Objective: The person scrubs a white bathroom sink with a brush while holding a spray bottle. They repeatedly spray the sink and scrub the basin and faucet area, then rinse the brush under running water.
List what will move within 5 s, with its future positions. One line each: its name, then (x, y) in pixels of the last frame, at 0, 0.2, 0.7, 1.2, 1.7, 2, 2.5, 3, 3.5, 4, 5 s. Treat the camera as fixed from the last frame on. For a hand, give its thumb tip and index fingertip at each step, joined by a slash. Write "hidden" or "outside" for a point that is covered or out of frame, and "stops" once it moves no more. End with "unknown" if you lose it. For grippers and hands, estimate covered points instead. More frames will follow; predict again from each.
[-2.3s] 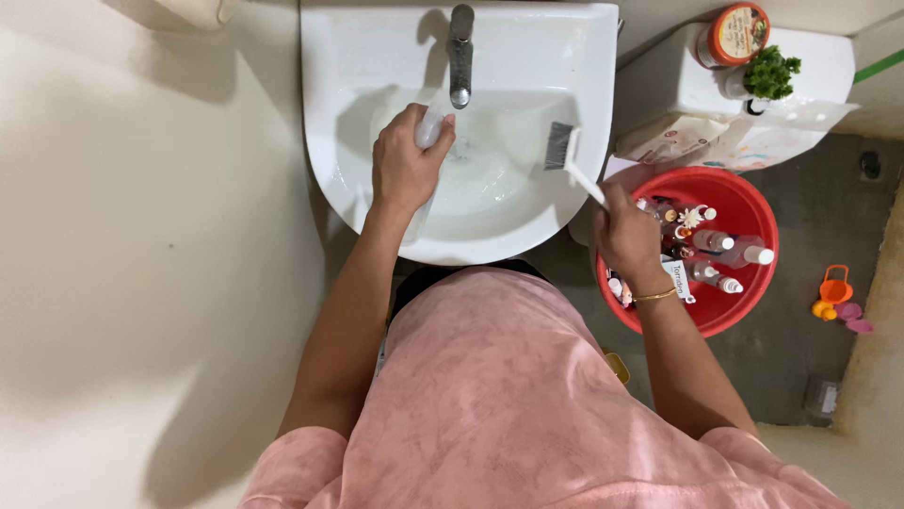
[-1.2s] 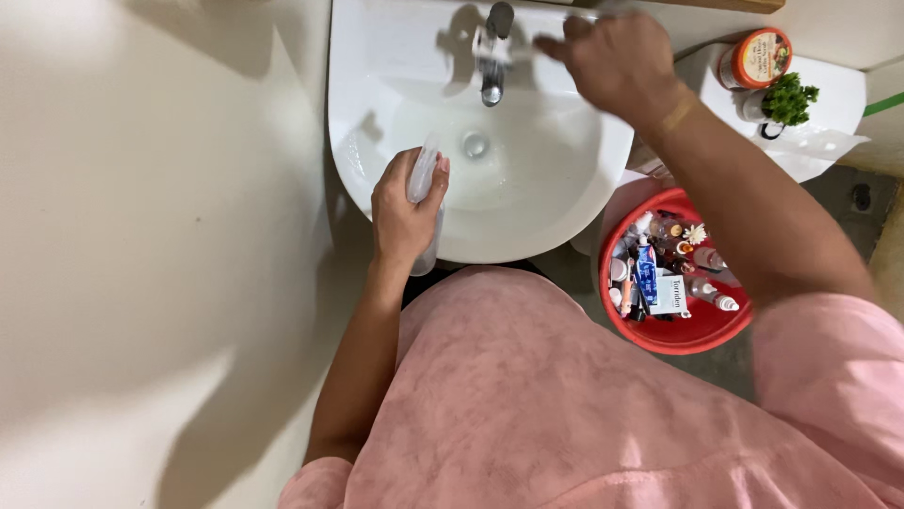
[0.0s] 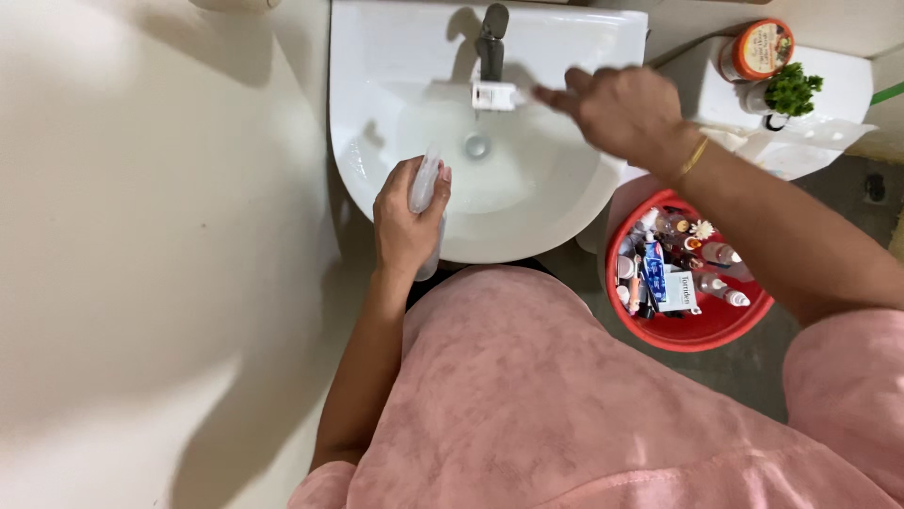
translucent spray bottle: (427, 209) (426, 210) (428, 207) (427, 209) (425, 214) (425, 215) (422, 217) (419, 216) (420, 217) (417, 218) (414, 222)
white scrub brush: (527, 96) (524, 44) (529, 49) (516, 51) (522, 64) (520, 76) (524, 117) (514, 134) (497, 126) (538, 112) (540, 99)
right hand: (583, 93)/(535, 81) (574, 51)/(530, 38) (582, 64)/(531, 46) (570, 61)/(522, 46) (578, 76)/(529, 60) (574, 97)/(525, 78) (560, 141)/(530, 113) (544, 164)/(521, 129) (531, 162)/(510, 127) (563, 136)/(554, 110) (556, 109)/(548, 98)

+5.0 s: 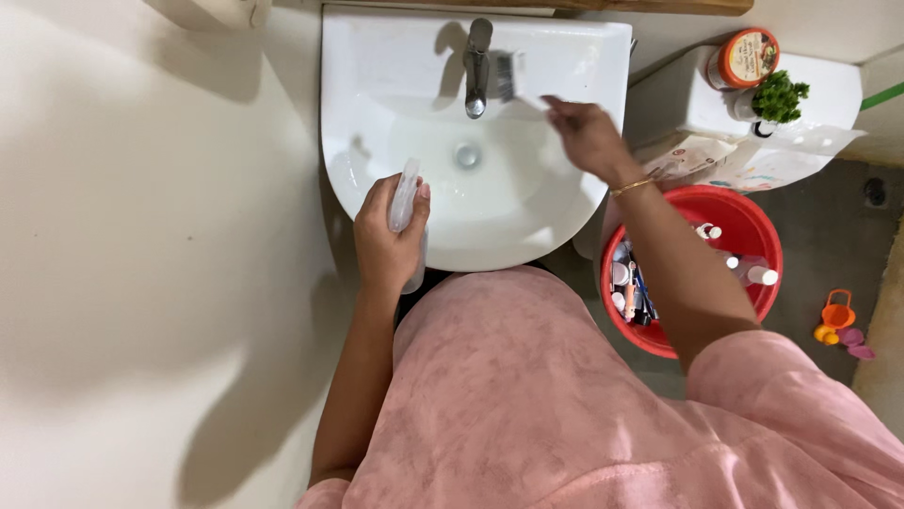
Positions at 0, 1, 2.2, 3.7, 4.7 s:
translucent spray bottle: (408, 226) (414, 221) (408, 228) (409, 231) (449, 156)
white scrub brush: (534, 100) (502, 56) (522, 108) (496, 76) (595, 209)
left hand: (424, 189)/(412, 178) (433, 187)/(424, 178) (426, 194)/(409, 183) (424, 208)/(408, 195) (461, 80)/(471, 103)
right hand: (550, 110)/(541, 99) (513, 73)/(510, 58) (553, 137)/(532, 97) (513, 99)/(504, 76) (607, 239)/(610, 213)

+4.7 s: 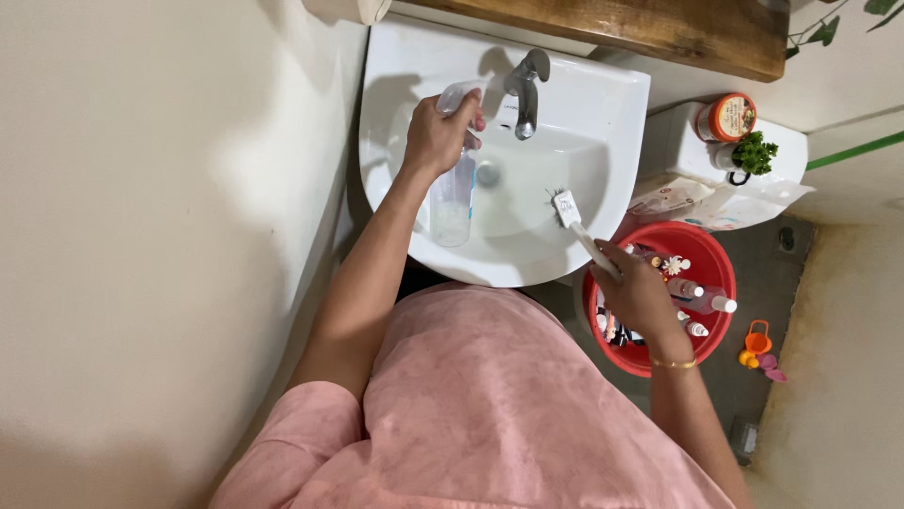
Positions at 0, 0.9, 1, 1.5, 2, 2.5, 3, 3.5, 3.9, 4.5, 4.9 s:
translucent spray bottle: (453, 164) (455, 194) (449, 201) (430, 211) (437, 209) (436, 213) (432, 211) (427, 213) (412, 216) stops
white scrub brush: (585, 238) (565, 168) (568, 150) (567, 123) (549, 115) (532, 136) (527, 140) (517, 130) (534, 134) (550, 93) (544, 72)
left hand: (479, 92)/(483, 115) (491, 150)/(481, 159) (483, 155)/(474, 164) (454, 169)/(454, 173) (466, 172)/(461, 174) (461, 176)/(459, 174) (456, 173)/(454, 172) (451, 178)/(449, 176) (436, 178)/(434, 175) (444, 172)/(441, 167) (438, 171)/(437, 168)
right hand: (594, 267)/(598, 243) (587, 204)/(582, 178) (581, 179)/(577, 155) (591, 150)/(585, 130) (573, 139)/(562, 121) (557, 168)/(544, 142) (558, 175)/(545, 148) (541, 165)/(533, 142) (565, 156)/(562, 136) (563, 110)/(561, 91) (554, 85)/(551, 78)

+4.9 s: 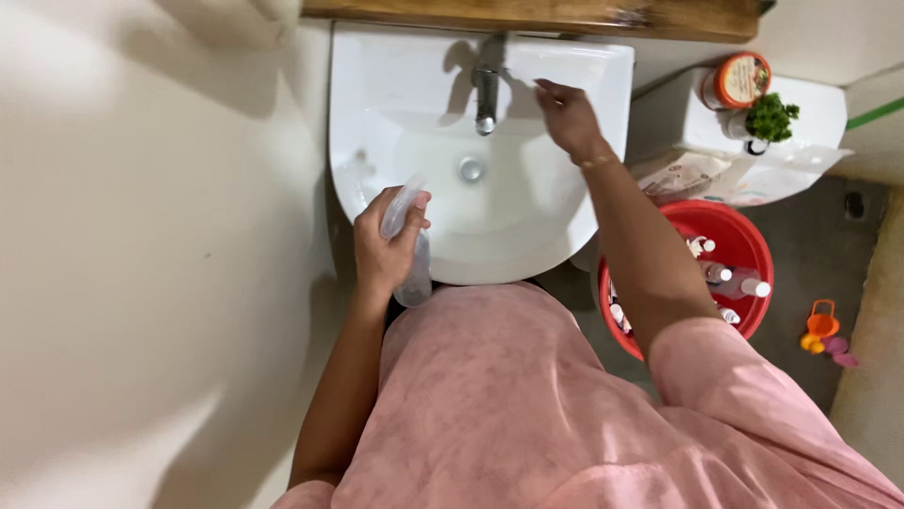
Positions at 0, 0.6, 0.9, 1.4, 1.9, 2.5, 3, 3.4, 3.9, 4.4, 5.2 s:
white scrub brush: (525, 82) (502, 102) (498, 82) (503, 82) (503, 97) (504, 84) (468, 175) (495, 73) (497, 59) (501, 81) (507, 119)
right hand: (536, 94)/(534, 86) (518, 116)/(515, 106) (511, 94)/(507, 85) (517, 97)/(514, 88) (522, 111)/(520, 94) (520, 99)/(520, 92) (492, 203)/(479, 162) (493, 107)/(493, 109) (494, 104)/(490, 91) (489, 96)/(491, 64) (525, 140)/(534, 140)

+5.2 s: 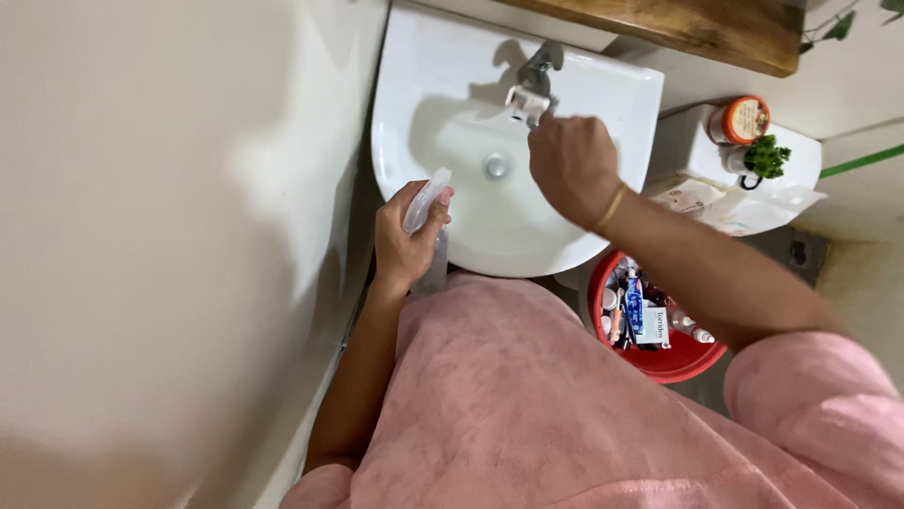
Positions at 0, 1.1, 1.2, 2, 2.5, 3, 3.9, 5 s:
translucent spray bottle: (429, 230) (424, 233) (420, 236) (412, 239) (409, 244) (407, 241) (382, 240) (368, 239)
white scrub brush: (534, 117) (545, 89) (532, 80) (621, 67) (633, 75) (553, 143) (493, 45) (406, 163)
left hand: (444, 198)/(447, 188) (441, 198)/(440, 192) (439, 199)/(437, 193) (416, 209)/(423, 194) (413, 206)/(418, 195) (421, 206)/(422, 195) (398, 208)/(399, 199) (373, 205)/(376, 195)
right hand: (549, 141)/(557, 143) (566, 106)/(560, 97) (557, 93)/(552, 85) (635, 87)/(611, 60) (644, 90)/(630, 69) (559, 176)/(554, 147) (495, 73)/(500, 72) (421, 173)/(415, 152)

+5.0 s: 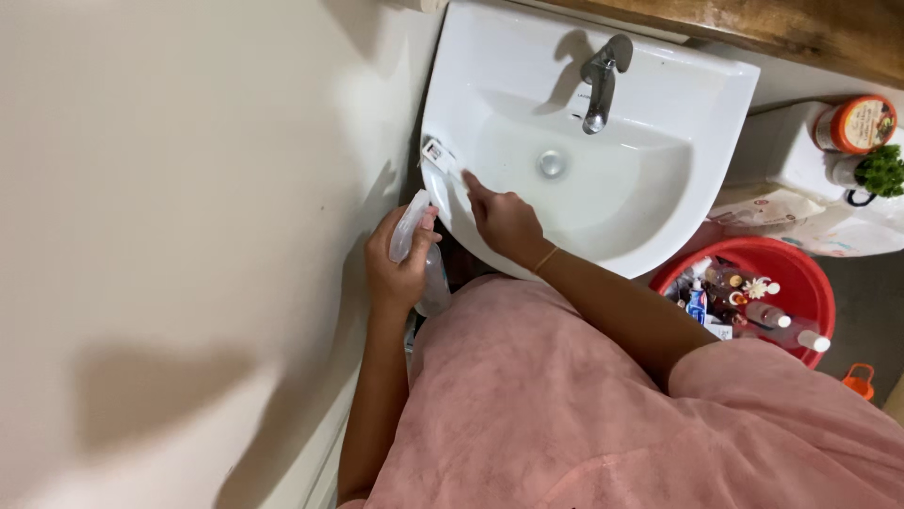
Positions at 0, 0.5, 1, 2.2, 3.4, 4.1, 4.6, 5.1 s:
translucent spray bottle: (421, 252) (426, 256) (434, 260) (472, 277) (443, 281) stops
white scrub brush: (458, 173) (463, 160) (535, 206) (598, 241) (489, 141) (480, 197) (478, 181) (475, 119)
left hand: (428, 219)/(431, 209) (433, 218)/(439, 211) (451, 217)/(452, 214) (487, 273)/(474, 275) (450, 255)/(449, 240) stops
right hand: (472, 182)/(466, 161) (474, 179)/(471, 157) (547, 232)/(545, 211) (622, 271)/(612, 242) (499, 172)/(494, 154) (496, 208)/(486, 184) (509, 201)/(489, 172) (523, 150)/(492, 124)

